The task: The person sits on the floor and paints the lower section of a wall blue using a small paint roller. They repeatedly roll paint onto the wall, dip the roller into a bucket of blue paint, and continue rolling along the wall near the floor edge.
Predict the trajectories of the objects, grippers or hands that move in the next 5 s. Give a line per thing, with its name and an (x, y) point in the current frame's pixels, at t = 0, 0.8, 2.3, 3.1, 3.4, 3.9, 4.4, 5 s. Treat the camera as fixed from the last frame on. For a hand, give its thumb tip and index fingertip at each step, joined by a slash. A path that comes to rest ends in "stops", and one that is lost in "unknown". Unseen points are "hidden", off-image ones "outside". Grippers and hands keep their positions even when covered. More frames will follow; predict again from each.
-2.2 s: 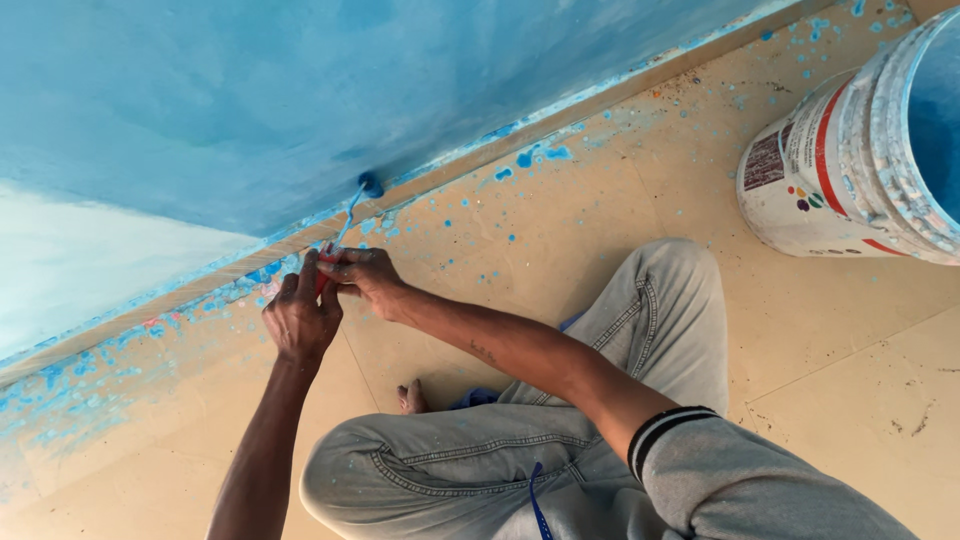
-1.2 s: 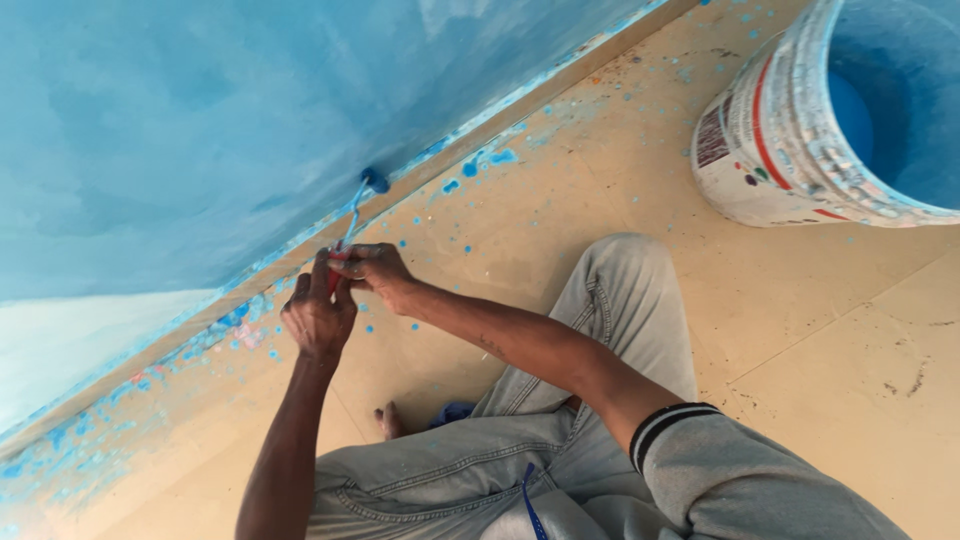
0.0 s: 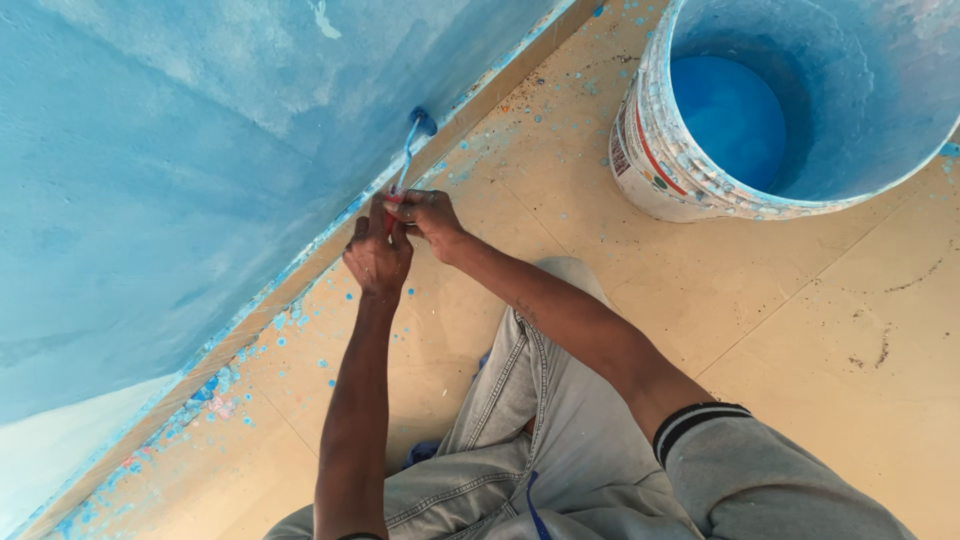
small paint roller with red handle: (403, 171) (415, 152) (364, 205) (419, 162) (355, 231) (297, 286) (237, 378) (224, 361)
left hand: (395, 221)/(373, 193) (403, 202)/(385, 169) (360, 249)/(343, 221) (415, 211)/(392, 185) (357, 277)/(332, 257) (311, 330)/(285, 318) (249, 424)/(217, 409) (228, 405)/(198, 391)
right hand: (383, 207)/(380, 204) (392, 183)/(387, 179) (345, 234)/(344, 231) (401, 192)/(398, 191) (339, 260)/(337, 257) (285, 321)/(285, 317) (226, 414)/(227, 407) (211, 397)/(215, 390)

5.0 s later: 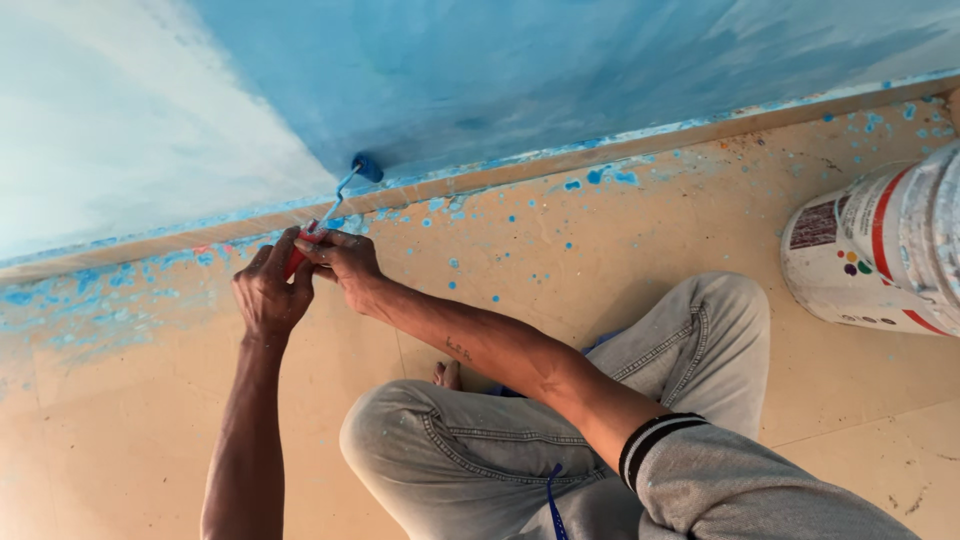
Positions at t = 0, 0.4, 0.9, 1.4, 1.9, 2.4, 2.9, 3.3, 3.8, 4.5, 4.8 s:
small paint roller with red handle: (329, 213) (439, 176) (359, 209) (445, 180) (441, 182) (516, 164) (462, 180) (539, 163) (490, 176) (420, 191) (442, 215)
left hand: (308, 255)/(295, 225) (409, 215)/(403, 183) (340, 248)/(328, 220) (417, 221)/(412, 190) (415, 220)/(410, 192) (486, 200)/(484, 172) (438, 216)/(431, 191) (508, 201)/(504, 173) (466, 216)/(459, 185) (410, 240)/(400, 217) (476, 264)/(456, 255)
right hand: (297, 238)/(299, 235) (405, 200)/(407, 196) (327, 230)/(329, 227) (412, 199)/(412, 196) (410, 202)/(410, 199) (485, 179)/(483, 176) (435, 200)/(432, 195) (509, 178)/(504, 174) (463, 193)/(460, 187) (398, 222)/(399, 221) (446, 253)/(447, 251)

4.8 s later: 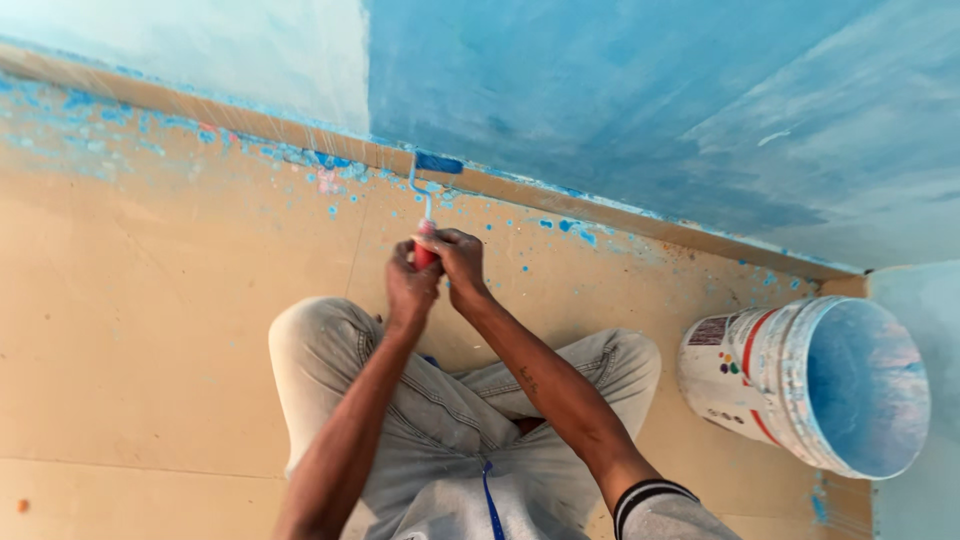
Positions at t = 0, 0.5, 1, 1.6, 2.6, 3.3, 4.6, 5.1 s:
small paint roller with red handle: (429, 204) (447, 200) (448, 190) (461, 168) (456, 172) (462, 176) (460, 194) (469, 181)
left hand: (439, 257)/(424, 244) (450, 240)/(439, 230) (453, 227)/(435, 213) (463, 213)/(445, 195) (461, 219)/(447, 203) (462, 220)/(448, 205) (463, 234)/(453, 226) (470, 229)/(457, 209)
right hand: (419, 235)/(419, 235) (435, 215)/(431, 215) (438, 204)/(433, 204) (451, 191)/(447, 183) (446, 198)/(445, 187) (450, 201)/(449, 190) (454, 217)/(450, 212) (462, 209)/(457, 202)

